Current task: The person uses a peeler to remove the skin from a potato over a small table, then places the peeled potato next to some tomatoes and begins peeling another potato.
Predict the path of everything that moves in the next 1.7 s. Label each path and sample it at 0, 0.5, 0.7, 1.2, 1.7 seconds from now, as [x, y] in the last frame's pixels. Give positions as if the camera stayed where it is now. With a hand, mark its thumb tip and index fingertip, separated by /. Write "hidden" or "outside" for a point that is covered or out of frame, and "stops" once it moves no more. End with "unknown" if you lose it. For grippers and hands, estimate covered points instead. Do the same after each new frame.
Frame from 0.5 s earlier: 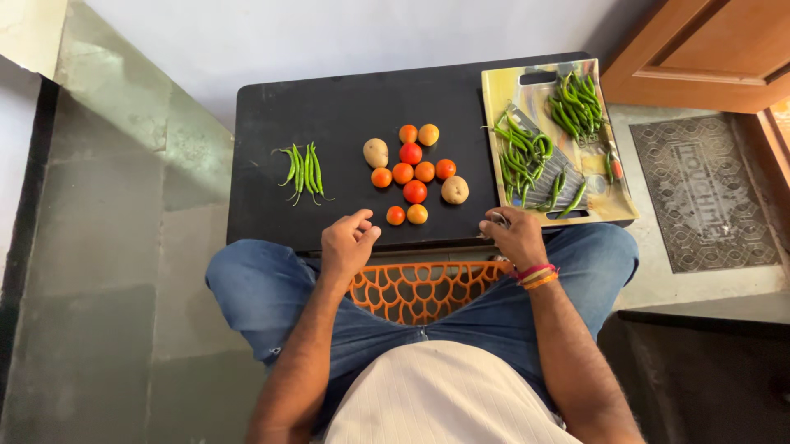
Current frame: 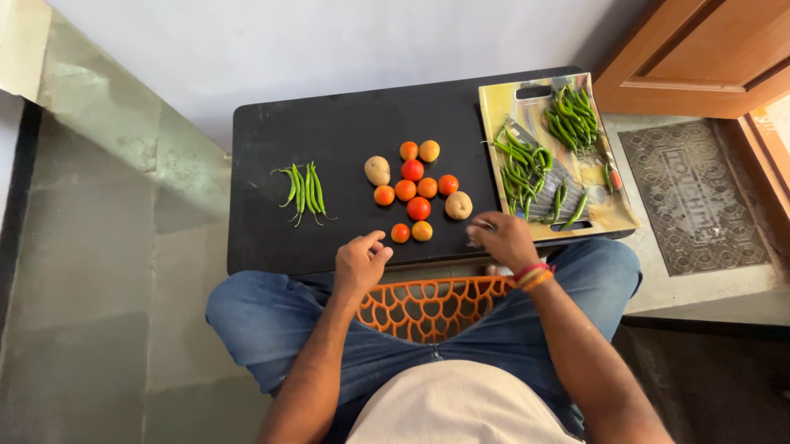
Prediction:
left hand: [389, 251]/[383, 233] [379, 224]/[375, 208] [376, 200]/[360, 174] [386, 210]/[368, 179] [383, 209]/[373, 187]
right hand: [472, 229]/[476, 223] [413, 159]/[418, 147] [409, 171]/[416, 155] [410, 174]/[402, 147] [436, 147]/[424, 131]

